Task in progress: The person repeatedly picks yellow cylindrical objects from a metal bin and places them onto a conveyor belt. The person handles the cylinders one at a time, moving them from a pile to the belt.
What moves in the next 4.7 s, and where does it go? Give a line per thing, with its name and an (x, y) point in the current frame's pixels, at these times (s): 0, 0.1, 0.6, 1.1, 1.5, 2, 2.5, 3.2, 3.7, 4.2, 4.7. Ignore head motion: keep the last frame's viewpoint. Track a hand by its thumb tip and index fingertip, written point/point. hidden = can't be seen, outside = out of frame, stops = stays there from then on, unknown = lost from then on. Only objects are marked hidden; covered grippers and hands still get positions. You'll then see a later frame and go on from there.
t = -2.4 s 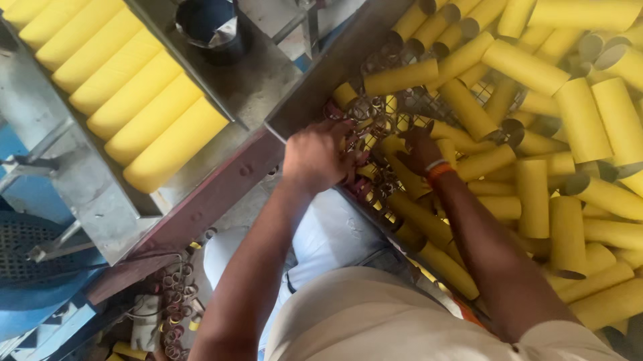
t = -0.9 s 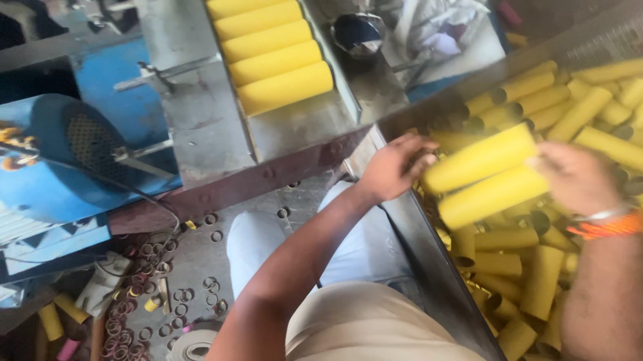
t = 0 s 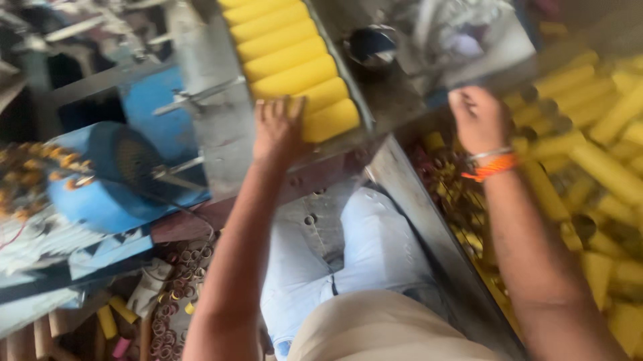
yellow cardboard tube: (313, 98) (309, 96) (282, 75) stops
yellow cardboard tube: (323, 123) (323, 122) (292, 99) stops
yellow cardboard tube: hidden hidden hidden hidden hidden (422, 137) (313, 128) (259, 47) stops
yellow cardboard tube: hidden hidden hidden hidden (500, 180) (508, 207) (447, 175) (322, 138) (267, 62) stops
left hand: (317, 150)/(300, 94) (320, 147)/(301, 91) (441, 193)/(450, 165) (438, 198)/(441, 168) (443, 195)/(446, 158) (391, 174)/(391, 118) (308, 141)/(309, 112) (320, 153)/(318, 117) (394, 174)/(397, 147) (441, 198)/(436, 179) (447, 194)/(439, 178)
right hand: (453, 95)/(458, 92) (502, 132)/(504, 130) (472, 226)/(480, 212) (472, 214)/(476, 198) (484, 213)/(493, 191) (536, 197)/(553, 146) (493, 152)/(503, 124) (473, 149)/(481, 135) (465, 193)/(469, 183) (472, 225)/(484, 213) (443, 208)/(450, 201)

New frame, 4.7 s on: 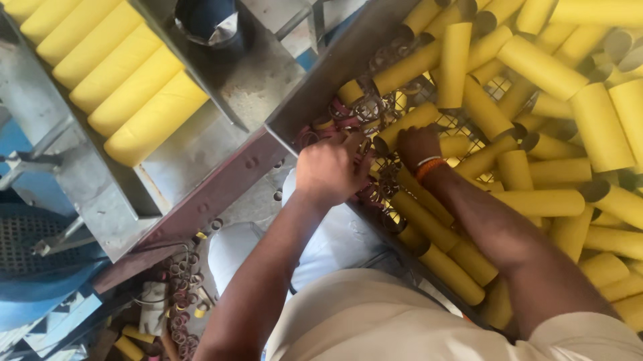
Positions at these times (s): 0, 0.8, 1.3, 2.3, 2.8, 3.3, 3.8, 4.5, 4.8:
yellow cardboard tube: (407, 126) (376, 48) (181, 120) (112, 88) stops
yellow cardboard tube: (442, 146) (399, 111) (205, 145) (132, 113) stops
left hand: (372, 154)/(360, 138) (302, 185)/(248, 136) (225, 160)/(173, 105) (349, 129)/(340, 112) (346, 129)/(338, 119) (345, 139)/(336, 124) (344, 142)/(329, 129) (338, 137)/(324, 123) (338, 132)/(325, 113)
right hand: (399, 149)/(403, 139) (450, 62)/(444, 53) (240, 88)/(222, 84) (366, 105)/(364, 96) (394, 91)/(393, 89) (439, 96)/(434, 82) (404, 101)/(399, 92) (396, 94)/(396, 84) (391, 91)/(384, 75)

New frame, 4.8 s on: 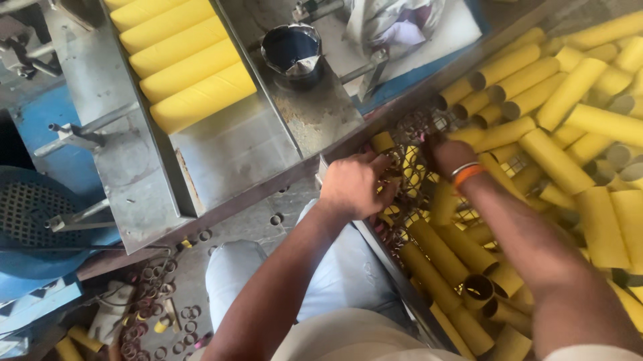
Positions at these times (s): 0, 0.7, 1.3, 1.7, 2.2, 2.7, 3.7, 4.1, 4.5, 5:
yellow cardboard tube: hidden (247, 130) (217, 93) (217, 93) (217, 93) (217, 93) (217, 93) hidden hidden hidden
yellow cardboard tube: hidden (355, 161) (271, 144) (239, 139) (222, 87) (222, 87) (222, 87) (222, 87) (222, 87) hidden
yellow cardboard tube: hidden hidden hidden hidden hidden hidden (240, 113) (209, 83) stops
yellow cardboard tube: hidden hidden hidden hidden hidden hidden (261, 140) (223, 103) stops
left hand: (395, 183)/(385, 163) (255, 149)/(244, 110) (281, 169)/(266, 127) (283, 155)/(276, 115) (420, 211)/(424, 184) (422, 219)/(419, 193) (260, 181)/(229, 107) (431, 225)/(429, 173) (420, 221)/(411, 189) (414, 211)/(406, 178)
right hand: (430, 157)/(426, 141) (391, 118)/(413, 94) (345, 144)/(346, 128) (446, 196)/(446, 189) (420, 236)/(421, 229) (429, 226)/(421, 217) (398, 163)/(400, 153) (460, 244)/(467, 228) (431, 239)/(435, 215) (458, 245)/(450, 236)

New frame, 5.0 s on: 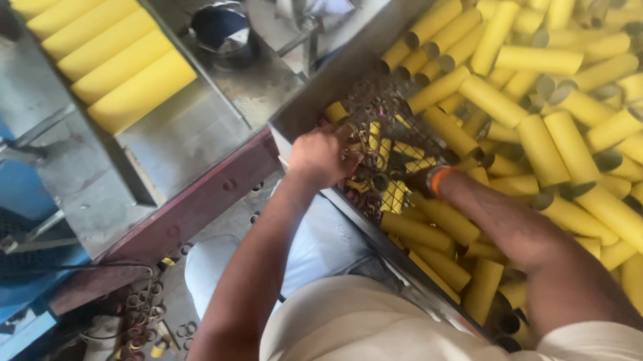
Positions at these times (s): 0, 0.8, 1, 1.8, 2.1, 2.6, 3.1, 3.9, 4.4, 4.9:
yellow cardboard tube: hidden (320, 42) (202, 80) (135, 72) (135, 72) (135, 72) (135, 72) (135, 72) hidden hidden
yellow cardboard tube: hidden (338, 98) (222, 116) (148, 91) stops
yellow cardboard tube: hidden hidden hidden hidden hidden hidden (375, 146) (185, 110) (138, 80) (138, 80)
yellow cardboard tube: hidden hidden hidden hidden hidden hidden (408, 168) (206, 133) (158, 105) (158, 105)
left hand: (359, 157)/(347, 128) (300, 145)/(229, 60) (236, 147)/(168, 62) (352, 156)/(354, 132) (358, 166)/(362, 137) (352, 157)/(348, 140) (343, 156)/(332, 118) (220, 162)/(175, 95) (301, 118)/(286, 85) (356, 152)/(354, 131)
right hand: (423, 194)/(415, 187) (374, 52)/(363, 1) (217, 75)/(200, 48) (406, 190)/(409, 179) (366, 197)/(364, 182) (372, 234)/(364, 219) (416, 138)/(411, 112) (252, 89)/(252, 71) (406, 167)/(416, 155) (386, 140)/(390, 132)

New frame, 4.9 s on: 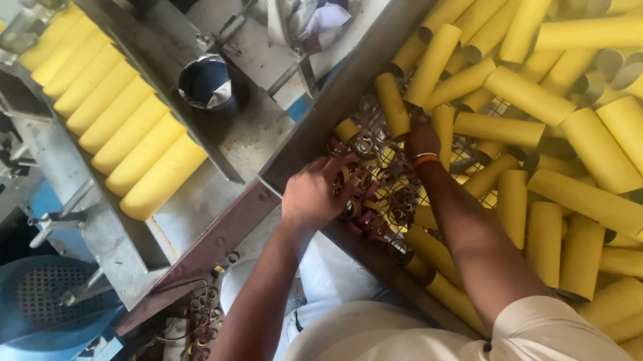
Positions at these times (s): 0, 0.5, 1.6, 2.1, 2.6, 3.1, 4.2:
yellow cardboard tube: hidden hidden (196, 178) (152, 163) stops
yellow cardboard tube: hidden hidden (218, 198) (172, 185) stops
yellow cardboard tube: hidden hidden hidden (496, 135) (534, 100) (521, 110) (179, 188)
yellow cardboard tube: hidden hidden hidden hidden (488, 135) (494, 139) (212, 197)
left hand: (352, 183)/(349, 159) (354, 189)/(349, 163) (228, 222)/(177, 168) (321, 203)/(296, 162) (379, 216)/(375, 190) (376, 224)/(372, 191) (217, 229)/(168, 186)
right hand: (407, 133)/(411, 123) (440, 135)/(440, 129) (225, 170)/(208, 170) (426, 186)/(430, 183) (507, 134)/(534, 112) (538, 127)/(563, 113) (242, 196)/(241, 187)

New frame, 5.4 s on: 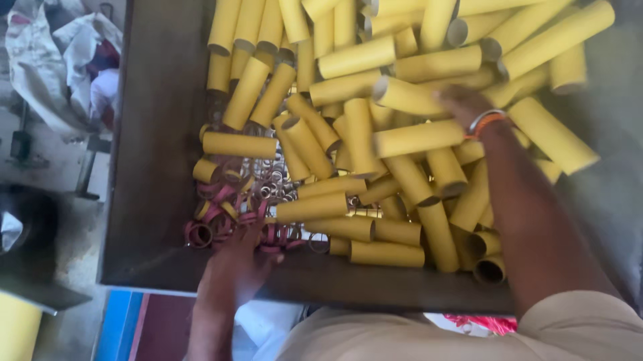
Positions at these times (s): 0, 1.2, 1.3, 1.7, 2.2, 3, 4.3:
yellow cardboard tube: hidden (229, 164) (234, 158) (147, 211) outside outside outside
yellow cardboard tube: hidden (325, 235) (321, 228) (210, 193) (28, 353) outside outside
yellow cardboard tube: hidden hidden hidden hidden hidden (222, 137) outside
yellow cardboard tube: hidden hidden hidden hidden hidden (215, 170) (53, 349)
left hand: (277, 260)/(258, 215) (263, 187)/(264, 159) (270, 181)/(269, 169) (113, 291)/(86, 281) outside (186, 243)/(165, 214) (94, 359)/outside
right hand: (431, 95)/(438, 93) (302, 245)/(271, 207) (303, 230)/(284, 190) (225, 178)/(199, 137) (6, 344)/outside (215, 174)/(199, 151) outside

